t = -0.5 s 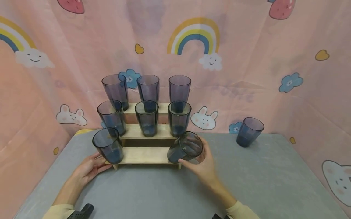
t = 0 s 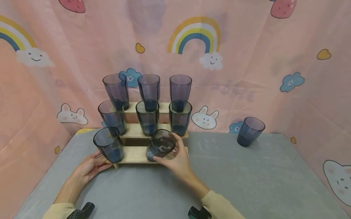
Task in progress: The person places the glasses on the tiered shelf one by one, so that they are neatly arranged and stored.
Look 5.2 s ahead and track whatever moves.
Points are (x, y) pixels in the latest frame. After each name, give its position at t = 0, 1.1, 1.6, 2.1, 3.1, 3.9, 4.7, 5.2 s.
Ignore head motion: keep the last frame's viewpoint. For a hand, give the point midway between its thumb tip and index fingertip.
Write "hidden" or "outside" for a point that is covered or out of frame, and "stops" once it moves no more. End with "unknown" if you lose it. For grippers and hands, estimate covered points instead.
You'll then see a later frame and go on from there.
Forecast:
dark blue-grey drinking glass: (161, 145) (146, 144) stops
purple-blue drinking glass: (251, 131) (251, 131) (251, 131) (251, 131) (251, 131) (248, 135) (225, 136) (207, 139)
right hand: (167, 144) (154, 141) (154, 142) (183, 139) (262, 126) (258, 129) (235, 133) (217, 136)

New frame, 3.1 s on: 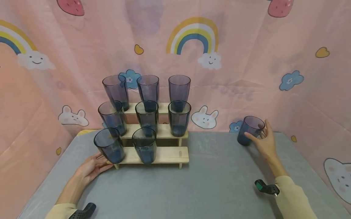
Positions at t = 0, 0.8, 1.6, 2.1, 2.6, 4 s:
purple-blue drinking glass: (251, 130) (247, 134) (223, 135) (205, 139) (192, 140) (180, 143)
right hand: (261, 125) (257, 128) (234, 132) (216, 136) (203, 138) (188, 140)

